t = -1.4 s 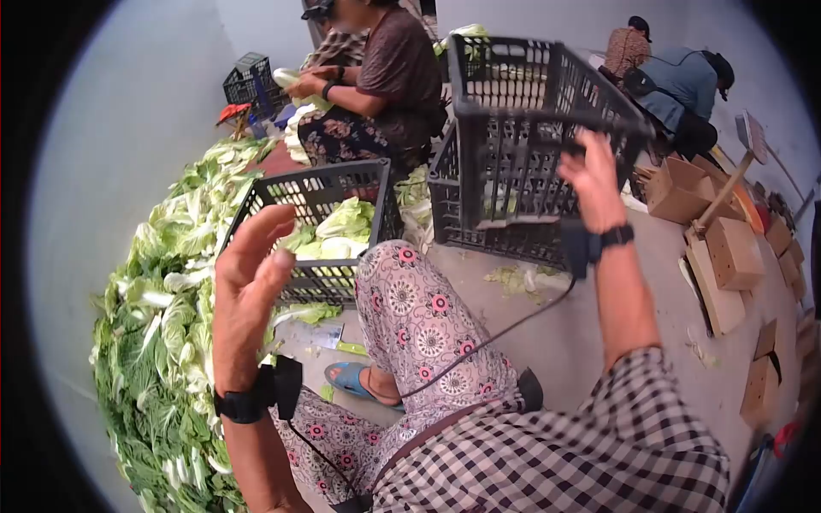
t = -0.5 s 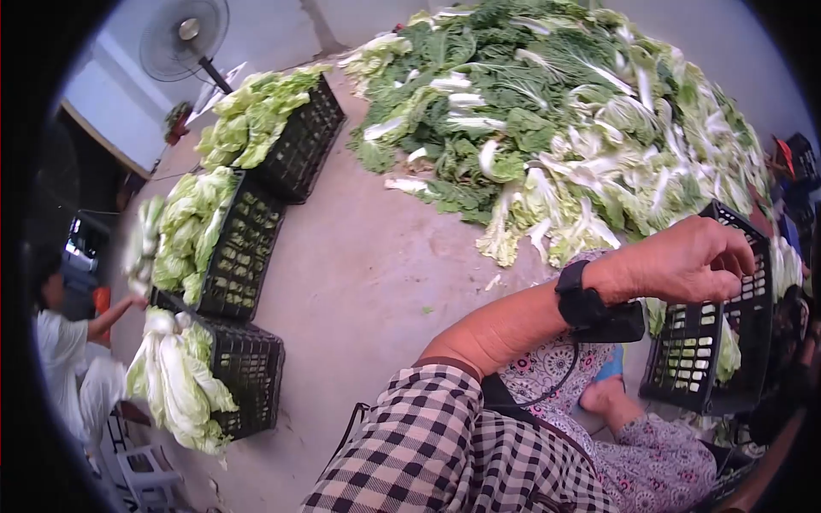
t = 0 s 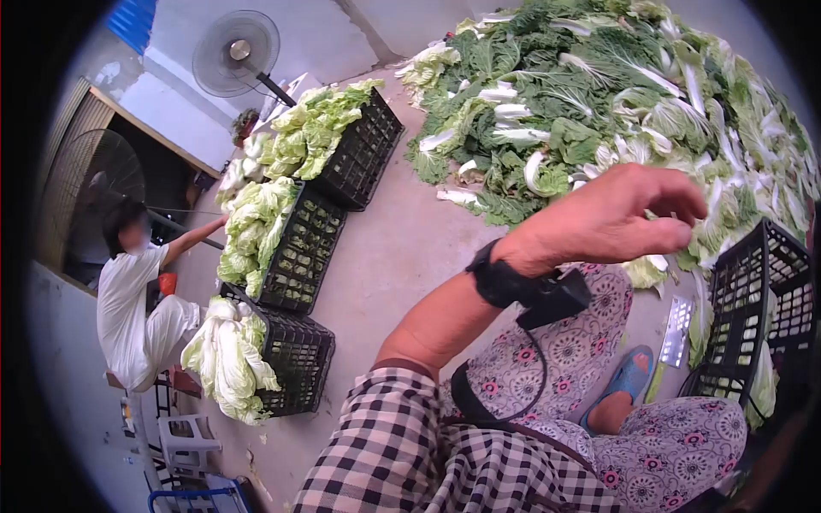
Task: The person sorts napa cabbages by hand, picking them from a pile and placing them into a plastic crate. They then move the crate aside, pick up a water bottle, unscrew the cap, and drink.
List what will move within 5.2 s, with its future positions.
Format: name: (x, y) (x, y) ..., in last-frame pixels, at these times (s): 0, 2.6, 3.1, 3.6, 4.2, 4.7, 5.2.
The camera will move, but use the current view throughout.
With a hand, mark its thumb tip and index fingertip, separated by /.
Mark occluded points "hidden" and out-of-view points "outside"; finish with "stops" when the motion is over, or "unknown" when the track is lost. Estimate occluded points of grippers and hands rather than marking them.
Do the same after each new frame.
dark plastic crate of cabbages: (282, 359) (398, 296) (486, 231) (505, 203) (479, 199) (479, 192) (472, 193)
left hand: (669, 228)/(680, 203) (392, 238)/(390, 255) (512, 213)/(508, 210) (563, 228)/(541, 199) (383, 276)/(392, 271) (387, 233)/(414, 217) (310, 163)/(302, 151)
right hand: (817, 248)/(814, 238) (746, 314)/(738, 298) (749, 309)/(742, 287) (747, 294)/(741, 279) (727, 244)/(727, 224) (633, 224)/(635, 204) (650, 220)/(648, 200)

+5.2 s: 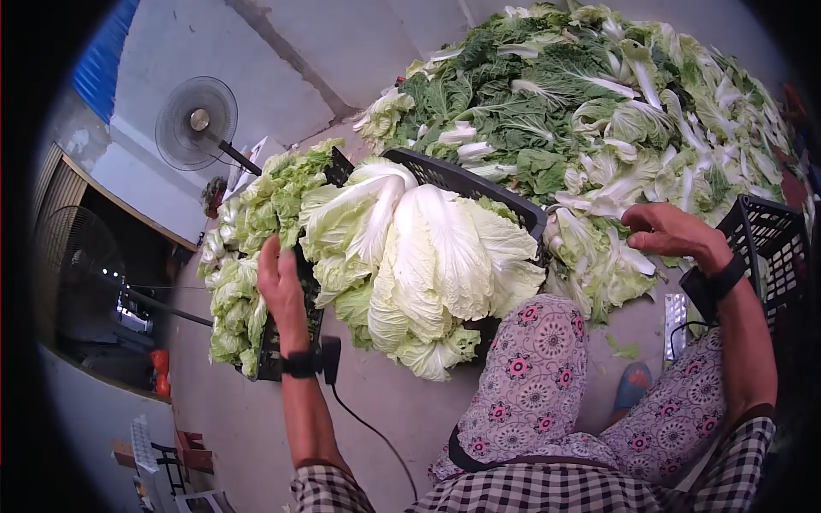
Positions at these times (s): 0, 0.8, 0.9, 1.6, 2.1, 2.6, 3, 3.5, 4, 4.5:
pale napa cabbage: (353, 221) (303, 206) (313, 190) (761, 180) (815, 235) (777, 288) (764, 291) hidden hidden hidden
large pale napa cabbage: (436, 256) (436, 256) (436, 256) (436, 256) (436, 256) (436, 256) (436, 256) (449, 251) (550, 244) (637, 253)
left hand: (288, 251)/(277, 237) (289, 207)/(272, 189) (281, 199)/(276, 169) (585, 262)/(573, 210) (422, 276)/(422, 255) (407, 207)/(390, 194) (415, 201)/(394, 210) (412, 199)/(405, 196) (504, 265)/(417, 172) (586, 303)/(548, 206)
right hand: (633, 244)/(628, 223) (634, 237)/(631, 187) (633, 229)/(633, 144) (756, 204)/(739, 121) unknown

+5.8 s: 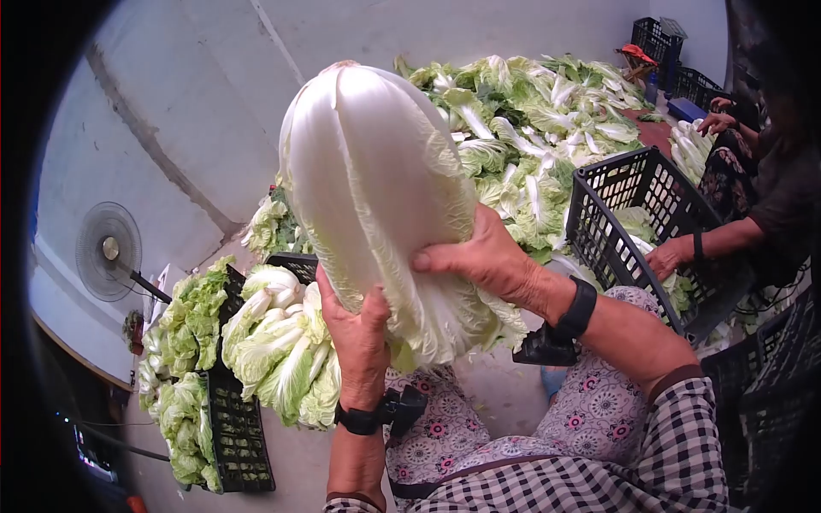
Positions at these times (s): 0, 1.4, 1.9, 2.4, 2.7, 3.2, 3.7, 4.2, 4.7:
large pale napa cabbage: (385, 212) (627, 248) (627, 248) (627, 248) (627, 248) (627, 248) hidden hidden hidden
leafy napa cabbage: hidden (335, 382) (335, 382) (335, 382) (342, 362) (276, 280) (387, 272) (609, 139) hidden
left hand: (385, 289)/(339, 245) (302, 366)/(300, 353) (277, 344)/(266, 330) (316, 275)/(296, 289) (328, 287)/(309, 286) (280, 303)/(235, 283) (396, 290)/(316, 229) (291, 342)/(271, 317) (276, 355)/(261, 345)
right hand: (413, 264)/(408, 207) (664, 227)/(668, 204) (519, 202)/(503, 166) (435, 252)/(421, 225) (446, 260)/(431, 236) (417, 264)/(408, 194) (425, 218)/(407, 203) (635, 155)/(652, 109) (693, 181)/(699, 167)

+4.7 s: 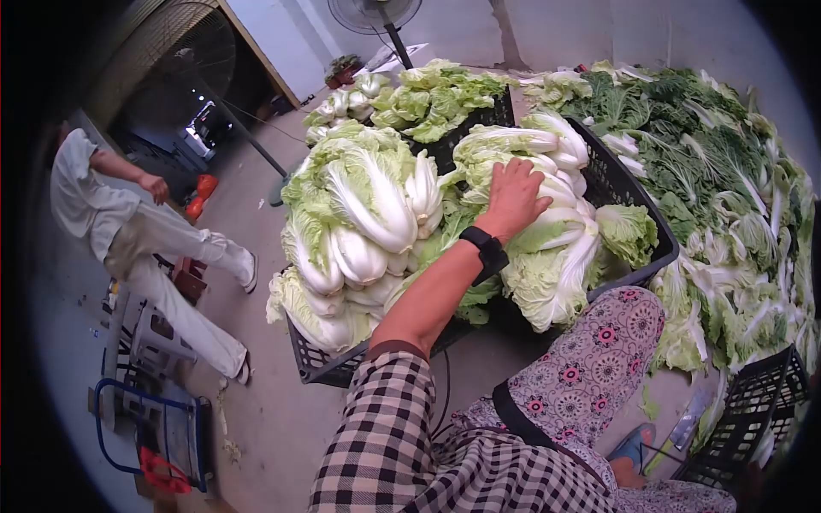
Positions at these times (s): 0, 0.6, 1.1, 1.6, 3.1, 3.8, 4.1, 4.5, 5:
long napa cabbage: (526, 190) (521, 182) (531, 147) (624, 152) (774, 425) (782, 414) (785, 408) stops
slender green napa cabbage: (545, 231) (545, 231) (545, 231) hidden (598, 179) (783, 373) hidden hidden (764, 457)
left hand: (547, 201)/(541, 180) (555, 209)/(540, 173) (547, 169)/(519, 135) (599, 120)/(617, 109) (555, 145)/(563, 145) (751, 413)/(774, 340) (626, 249)/(626, 225) (639, 204)/(617, 188) (631, 239)/(639, 216)

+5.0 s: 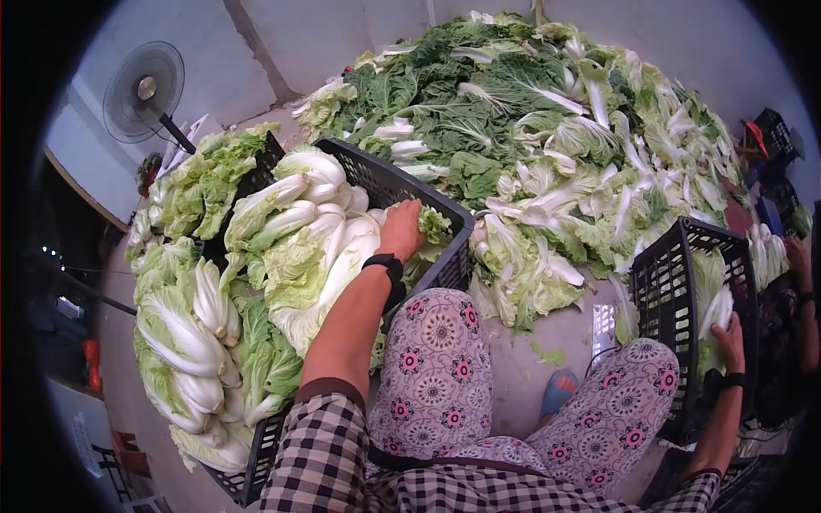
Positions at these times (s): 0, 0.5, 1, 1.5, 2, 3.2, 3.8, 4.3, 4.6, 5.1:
green leafy napa cabbage: (427, 228) (365, 185) (649, 315) (773, 322) (717, 312) hidden hidden hidden hidden hidden
large white-green napa cabbage: (336, 282) (336, 282) (336, 282) (336, 282) (336, 282) (355, 295) (291, 267) (212, 312) (178, 318) (593, 360)
left hand: (419, 233)/(417, 205) (341, 188)/(316, 156) (549, 394)/(605, 387) (341, 323)/(336, 295) (349, 327)/(340, 305) (368, 271)/(354, 241) (256, 261)/(235, 225) (144, 359)/(138, 324) (199, 394)/(169, 307) (562, 454)/(492, 188)
right hand: (715, 326)/(726, 308) (721, 261)/(728, 229) (674, 334)/(671, 240) (776, 323)/(803, 295) (721, 322)/(734, 285) (677, 302)/(681, 273) (651, 284)/(661, 241) (610, 306)/(622, 226) (613, 481)/(664, 137) (576, 497)/(577, 330)

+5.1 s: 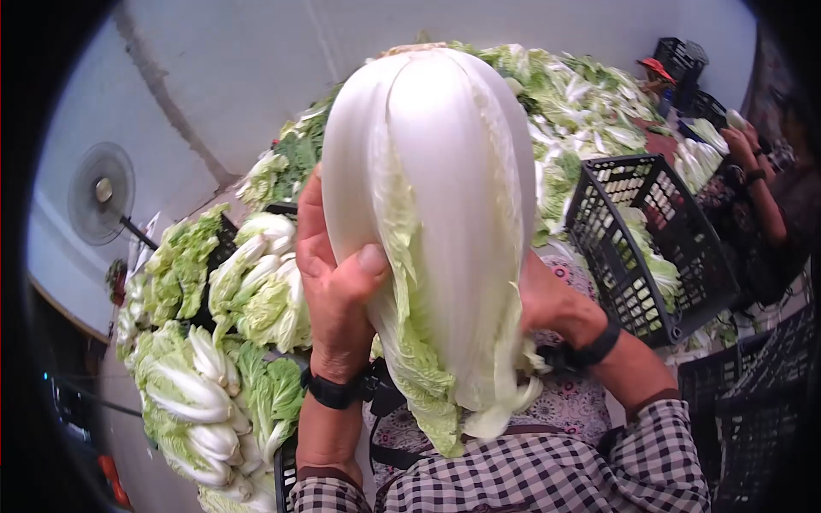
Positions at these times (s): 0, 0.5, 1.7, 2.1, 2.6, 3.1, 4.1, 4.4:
large white-green napa cabbage: (430, 231) (546, 185) (633, 208) (642, 205) (656, 202) (603, 183) hidden hidden
small napa cabbage: (236, 267) (236, 267) (236, 267) (236, 267) (235, 263) (220, 257) (596, 180) (633, 199)
left hand: (372, 240)/(336, 164) (447, 302)/(413, 239) (344, 285)/(348, 273) (303, 285)/(305, 279) (252, 262)/(234, 245) (232, 254)/(217, 240) (320, 271)/(304, 240) (256, 292)/(245, 275)
right hand: (485, 348)/(442, 238) (600, 196)/(584, 162) (664, 197)/(665, 179) (654, 211)/(653, 203) (678, 202)/(675, 197) (617, 163)/(612, 143) (637, 151)/(622, 145) (662, 184)/(648, 186)

